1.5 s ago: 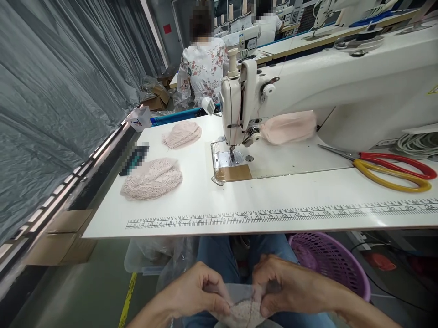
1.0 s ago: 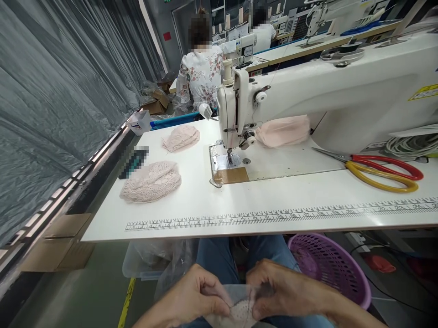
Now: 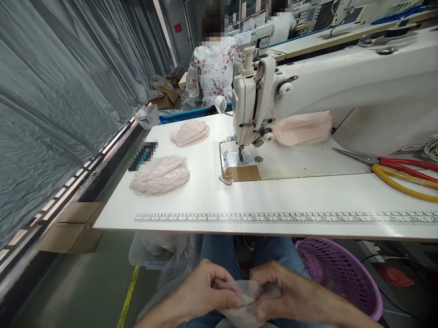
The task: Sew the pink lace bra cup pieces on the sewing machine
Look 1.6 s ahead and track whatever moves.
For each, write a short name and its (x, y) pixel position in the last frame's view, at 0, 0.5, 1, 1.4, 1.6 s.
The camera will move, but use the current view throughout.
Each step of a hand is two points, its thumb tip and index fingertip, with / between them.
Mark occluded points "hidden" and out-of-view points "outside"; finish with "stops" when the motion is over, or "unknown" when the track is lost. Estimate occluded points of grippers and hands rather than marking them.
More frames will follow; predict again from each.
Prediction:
left hand: (249, 307)/(241, 304) (243, 311)/(240, 286) (248, 313)/(245, 299) (245, 314)/(242, 306) (244, 313)/(242, 304)
right hand: (253, 316)/(263, 312) (263, 304)/(275, 310) (261, 307)/(271, 314) (243, 307)/(255, 302) (244, 260)/(250, 283)

